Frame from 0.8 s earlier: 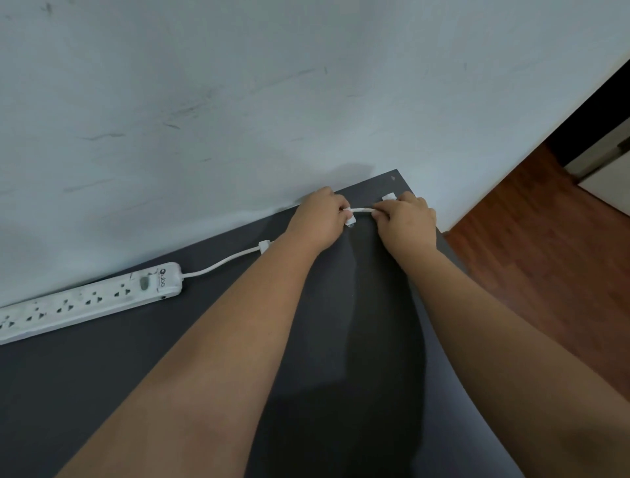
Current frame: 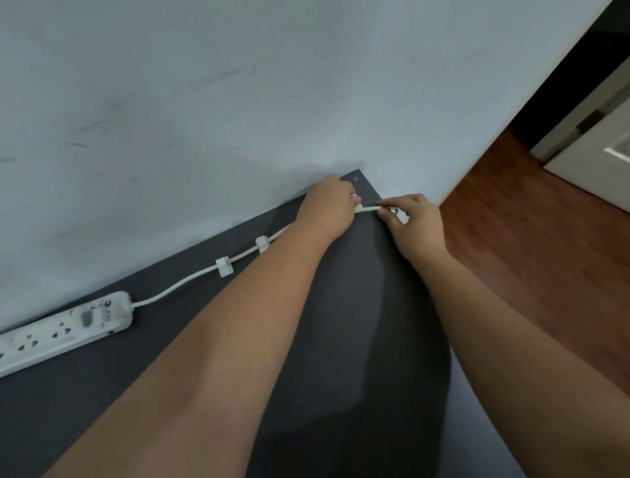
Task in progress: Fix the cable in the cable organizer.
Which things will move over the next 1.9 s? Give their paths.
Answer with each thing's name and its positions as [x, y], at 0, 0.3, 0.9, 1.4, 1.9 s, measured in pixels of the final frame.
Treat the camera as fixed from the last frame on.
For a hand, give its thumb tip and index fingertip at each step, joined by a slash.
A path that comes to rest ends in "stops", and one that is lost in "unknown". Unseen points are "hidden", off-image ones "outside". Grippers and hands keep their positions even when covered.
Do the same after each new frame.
left hand: [355, 192]/[351, 198] [348, 189]/[351, 195] [350, 210]/[346, 186] [188, 299]/[180, 273] [107, 323]/[117, 293]
right hand: [380, 207]/[376, 201] [375, 197]/[372, 193] [378, 196]/[375, 182] [345, 241]/[342, 214] [324, 250]/[325, 228]

